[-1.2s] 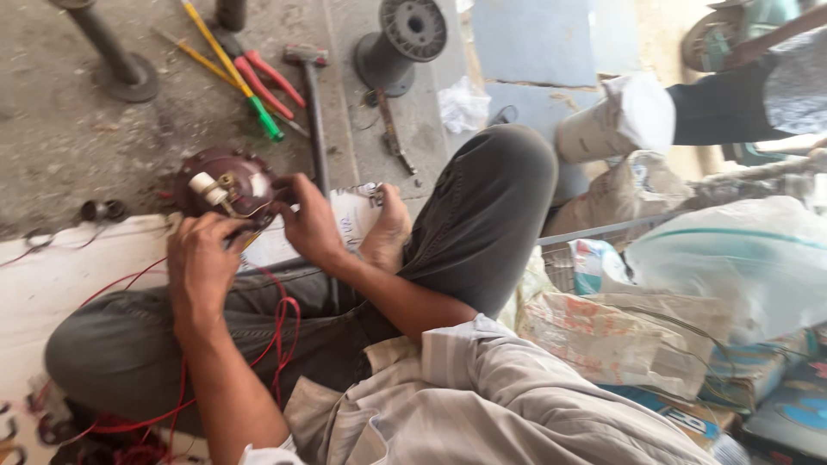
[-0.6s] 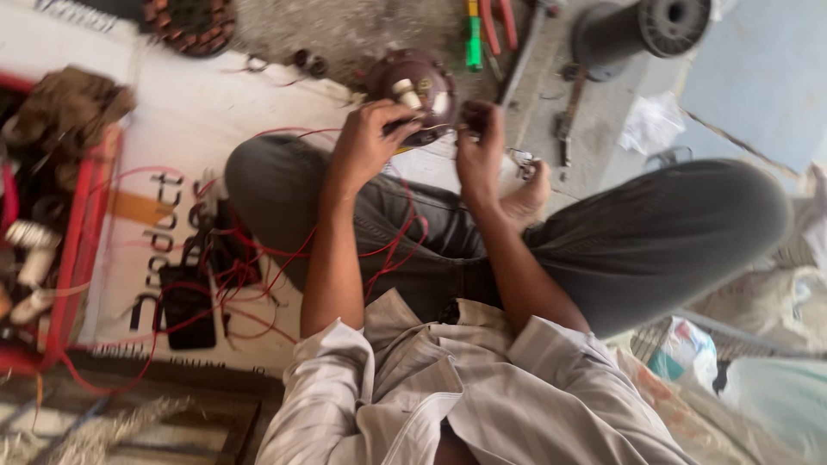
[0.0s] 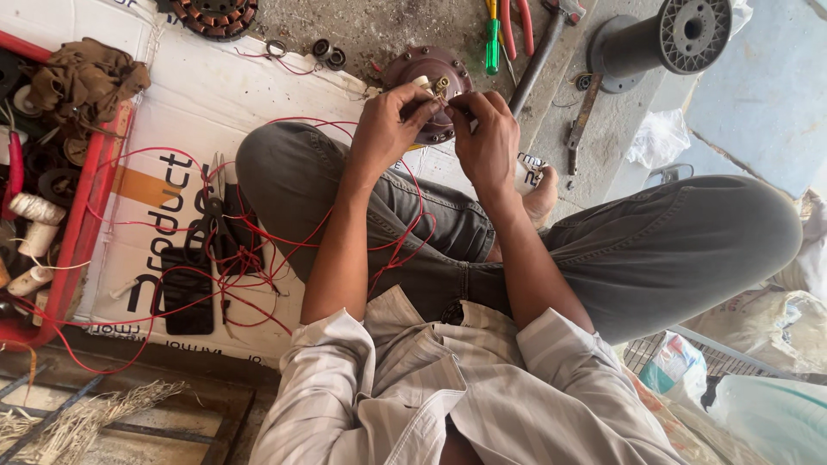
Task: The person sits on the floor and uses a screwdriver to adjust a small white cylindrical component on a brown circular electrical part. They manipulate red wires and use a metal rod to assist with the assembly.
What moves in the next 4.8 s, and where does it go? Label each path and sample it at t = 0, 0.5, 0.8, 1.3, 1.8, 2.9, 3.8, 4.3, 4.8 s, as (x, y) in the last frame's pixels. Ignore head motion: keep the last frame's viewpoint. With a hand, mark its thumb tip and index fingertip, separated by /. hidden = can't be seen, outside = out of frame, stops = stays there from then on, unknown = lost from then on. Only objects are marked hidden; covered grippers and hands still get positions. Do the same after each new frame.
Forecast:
left hand: (439, 106)/(432, 101) (439, 113)/(439, 102) (439, 115)/(441, 102) (432, 120)/(441, 101) (435, 117)/(441, 98) (445, 117)/(442, 101) (430, 117)/(447, 105) (428, 121)/(450, 108) (434, 125)/(454, 107)
right hand: (450, 111)/(454, 104) (448, 115)/(446, 106) (451, 115)/(452, 106) (471, 108)/(472, 90) (458, 115)/(459, 104) (456, 118)/(465, 103) (468, 122)/(462, 122) (457, 120)/(463, 118) (472, 119)/(481, 106)

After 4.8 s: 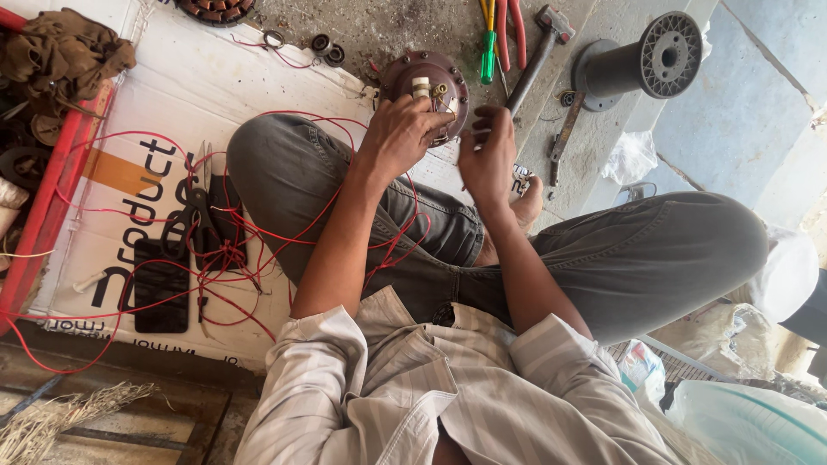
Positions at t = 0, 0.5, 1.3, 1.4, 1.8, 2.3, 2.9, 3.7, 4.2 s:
long red wire: (252, 253) (252, 253) (252, 253) (252, 253) (252, 253) (252, 253) (252, 253) (252, 253) (207, 274)
left hand: (430, 132)/(451, 116) (434, 134)/(452, 118) (432, 133)/(452, 114) (432, 131)/(450, 114) (433, 131)/(453, 114) (435, 128)/(454, 115) (419, 126)/(426, 110) outside outside
right hand: (468, 129)/(477, 116) (461, 127)/(460, 125) (469, 120)/(466, 120) (475, 122)/(474, 117) (462, 124)/(479, 112) (465, 129)/(476, 104) (480, 106)/(474, 110) (538, 158)/(560, 143) (521, 162)/(528, 155)

